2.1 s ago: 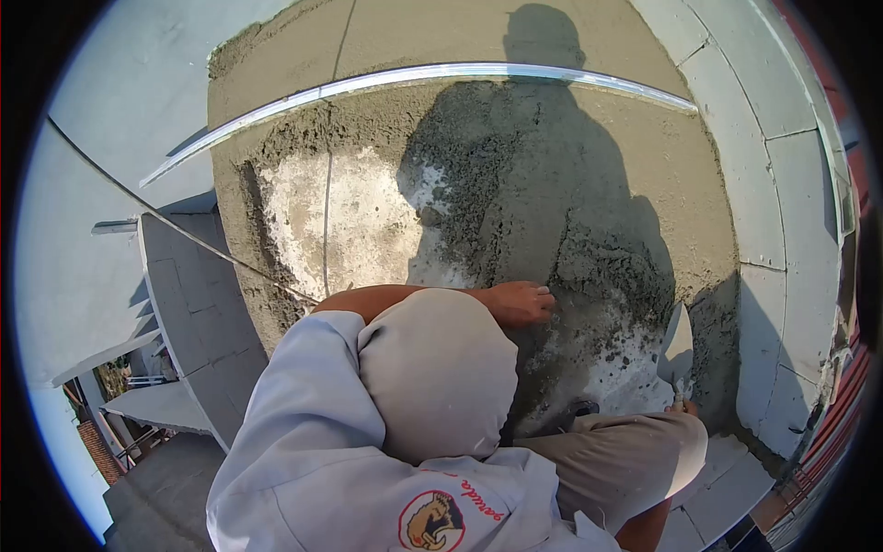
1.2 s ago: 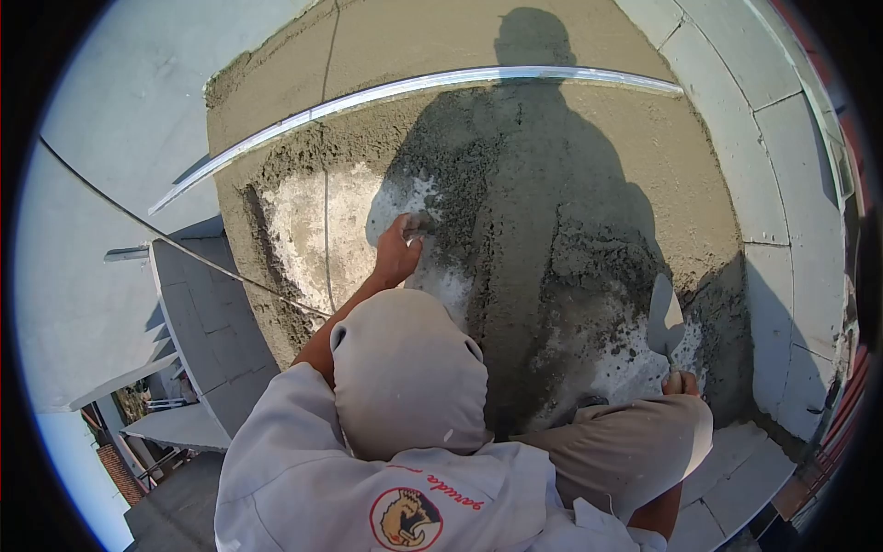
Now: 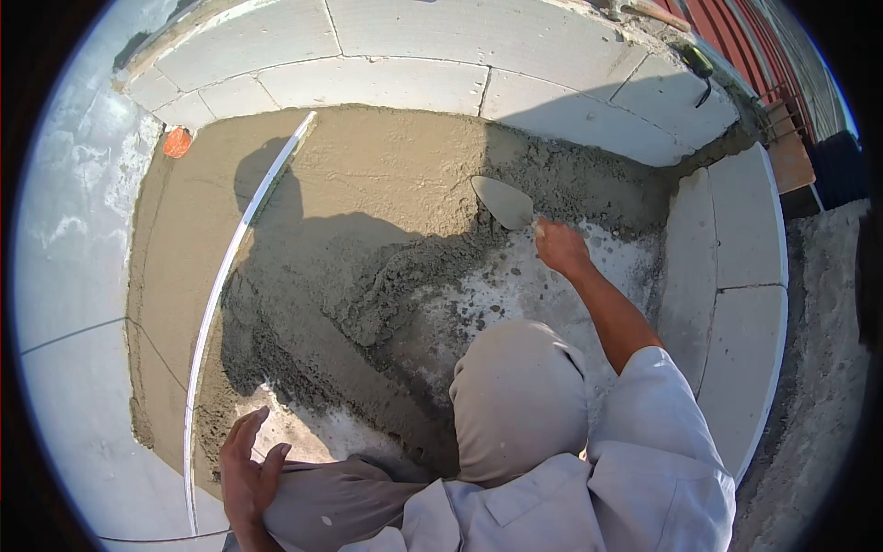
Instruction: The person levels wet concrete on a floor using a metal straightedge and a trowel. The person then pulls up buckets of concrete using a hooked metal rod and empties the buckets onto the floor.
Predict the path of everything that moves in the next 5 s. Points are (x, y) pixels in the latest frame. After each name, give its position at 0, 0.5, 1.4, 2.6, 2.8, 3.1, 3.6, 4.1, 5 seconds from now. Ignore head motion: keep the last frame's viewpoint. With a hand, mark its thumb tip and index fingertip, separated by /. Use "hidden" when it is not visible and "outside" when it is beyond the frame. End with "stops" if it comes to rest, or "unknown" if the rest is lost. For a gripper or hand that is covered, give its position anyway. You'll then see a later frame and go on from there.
steel trowel with wooden handle: (508, 206) (577, 174) (658, 257) hidden hidden hidden hidden hidden hidden
left hand: (286, 453)/(265, 414) (269, 477)/(248, 446) (287, 449)/(275, 412) outside/(249, 533) outside unknown
right hand: (540, 234)/(546, 225) (591, 199)/(596, 197) (696, 265)/(692, 263) (568, 474)/(542, 433) (658, 535)/(626, 498) unknown

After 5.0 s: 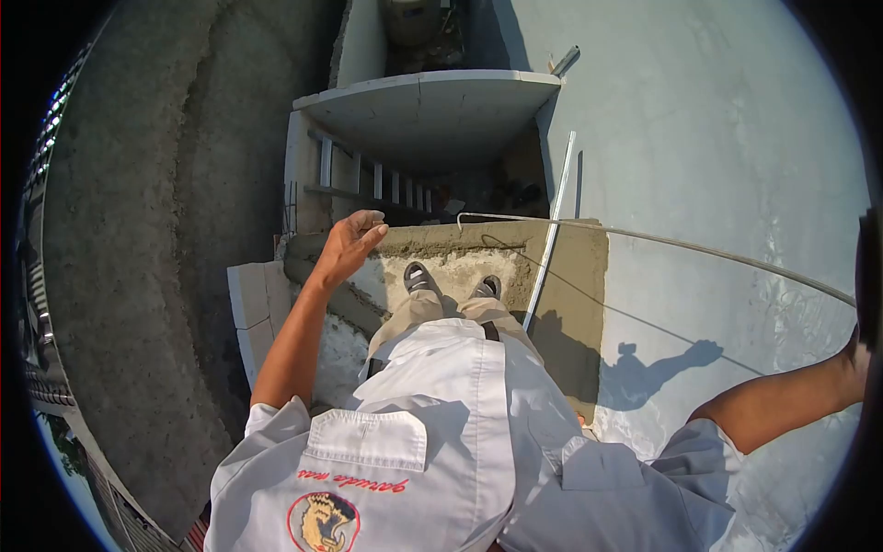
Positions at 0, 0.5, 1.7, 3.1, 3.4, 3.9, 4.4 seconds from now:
long hooked metal rod: (717, 254) (662, 51) (499, 198) (491, 196) (491, 197) (488, 198) (482, 200)
left hand: (384, 226)/(379, 219) (671, 78)/(650, 12) (424, 313)/(404, 301) (468, 259)/(461, 257) unknown

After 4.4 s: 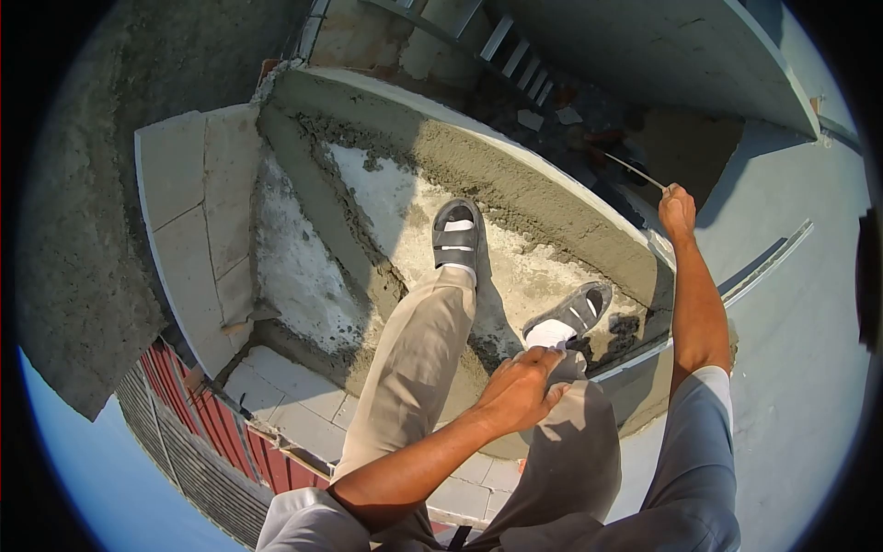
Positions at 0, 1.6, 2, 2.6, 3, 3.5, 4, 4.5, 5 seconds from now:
long hooked metal rod: (637, 171) hidden hidden hidden (95, 489) (141, 546) hidden hidden hidden
orange plastic bucket: hidden hidden hidden hidden (191, 547) (308, 327) stops

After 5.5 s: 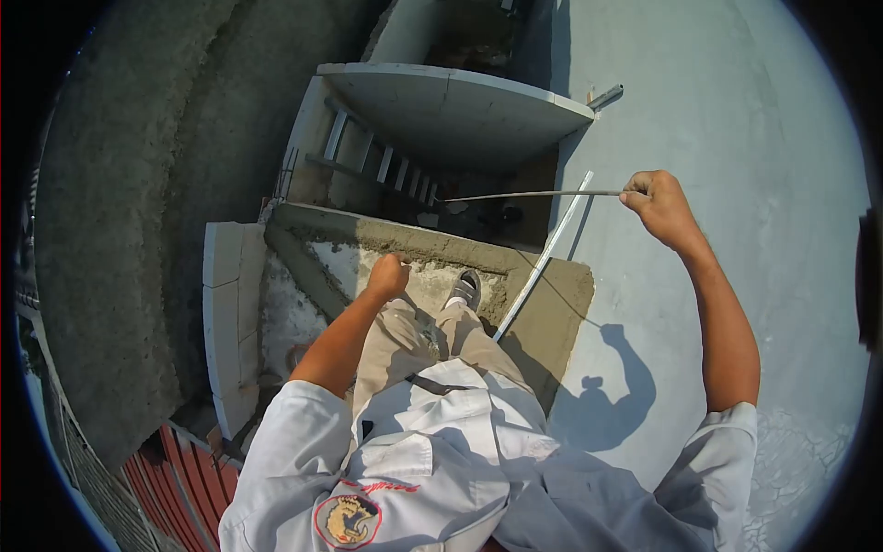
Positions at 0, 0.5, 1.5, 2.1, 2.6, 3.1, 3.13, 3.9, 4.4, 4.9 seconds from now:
long hooked metal rod: (538, 193) (487, 199) (467, 211) (538, 173) (565, 154) (181, 505) (162, 531) outside (146, 474) (150, 459)
orange plastic bucket: hidden hidden hidden (422, 208) (419, 232) (308, 447) (346, 356) (233, 481) (222, 437) (222, 422)
left hand: (404, 270)/(406, 261) (402, 338)/(378, 316) (393, 335)/(373, 319) (448, 274)/(429, 252) (552, 166)/(542, 179) unknown
right hand: (624, 197)/(632, 203) (514, 203)/(518, 207) (480, 217)/(485, 218) (648, 151)/(652, 152) unknown

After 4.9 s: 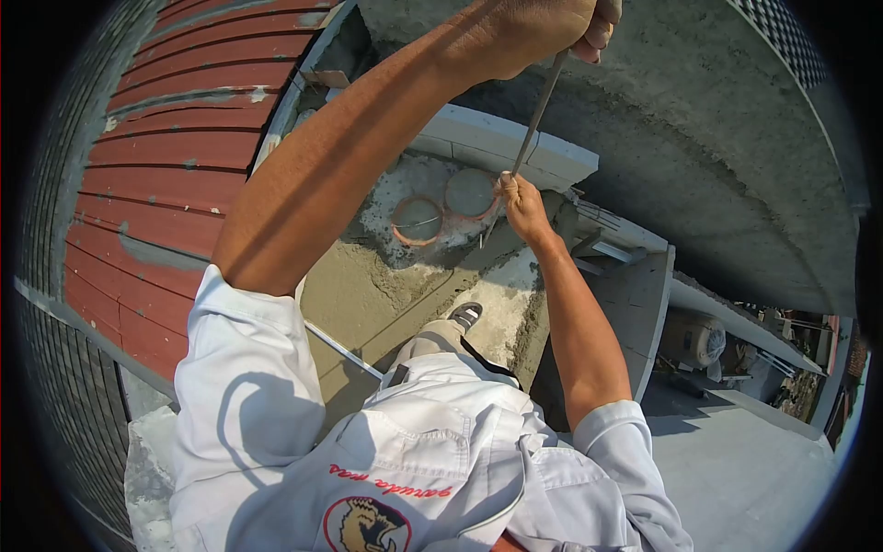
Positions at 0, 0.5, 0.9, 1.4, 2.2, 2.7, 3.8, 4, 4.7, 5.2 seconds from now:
long hooked metal rod: (539, 110) (509, 115) (429, 140) (447, 172) (604, 180) (551, 194) (409, 202) (380, 226) (377, 255) (371, 192)
left hand: outside/(613, 23) (496, 64)/(527, 119) (497, 194)/(507, 213) (490, 208)/(496, 223) (667, 267)/(663, 275) (599, 243)/(600, 252) (433, 211)/(446, 219) (410, 232)/(421, 235) (327, 306)/(326, 303) (466, 388)/(453, 386)
right hand: (507, 172)/(503, 191) (577, 289)/(582, 311) (587, 342)/(596, 357) (562, 363)/(569, 373) (577, 407)/(579, 413) (558, 406)/(561, 415) (563, 352)/(573, 356) (568, 337)/(580, 340) (463, 220)/(472, 211) (394, 179)/(403, 172)

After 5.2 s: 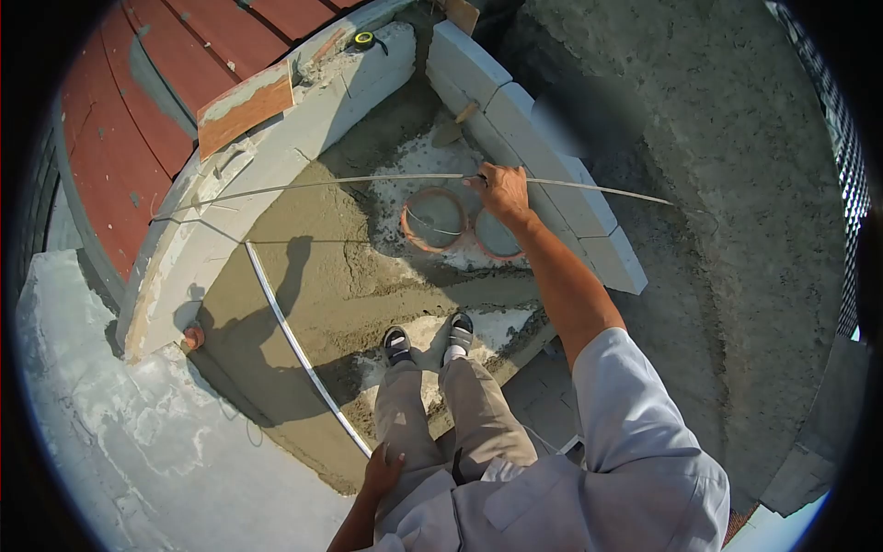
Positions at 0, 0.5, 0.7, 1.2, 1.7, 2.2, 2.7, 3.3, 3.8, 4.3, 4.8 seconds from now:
long hooked metal rod: (428, 175) (357, 159) (340, 160) (384, 158) stops
orange plastic bucket: (433, 221) (433, 221) (433, 221) (433, 221) (433, 221) (433, 221) (423, 230) (388, 271) (373, 236) (413, 200) (435, 228)
left hand: (402, 457)/(384, 442) (428, 452)/(407, 441) (432, 451)/(411, 441) (424, 451)/(415, 449) (423, 476)/(414, 477) (398, 309)/(395, 310) (411, 285)/(417, 284) (372, 293)/(382, 278) (355, 253)/(341, 250) (395, 238)/(374, 220) (423, 249)/(402, 232)
right hand: (469, 182)/(484, 181) (450, 162)/(465, 161) (451, 162)/(464, 161) (482, 356)/(494, 348) (514, 426)/(520, 420) (439, 240)/(445, 223) (419, 229)/(428, 237) (396, 241)/(399, 245) (397, 217)/(401, 221) (450, 206)/(449, 207) (471, 246)/(471, 250)

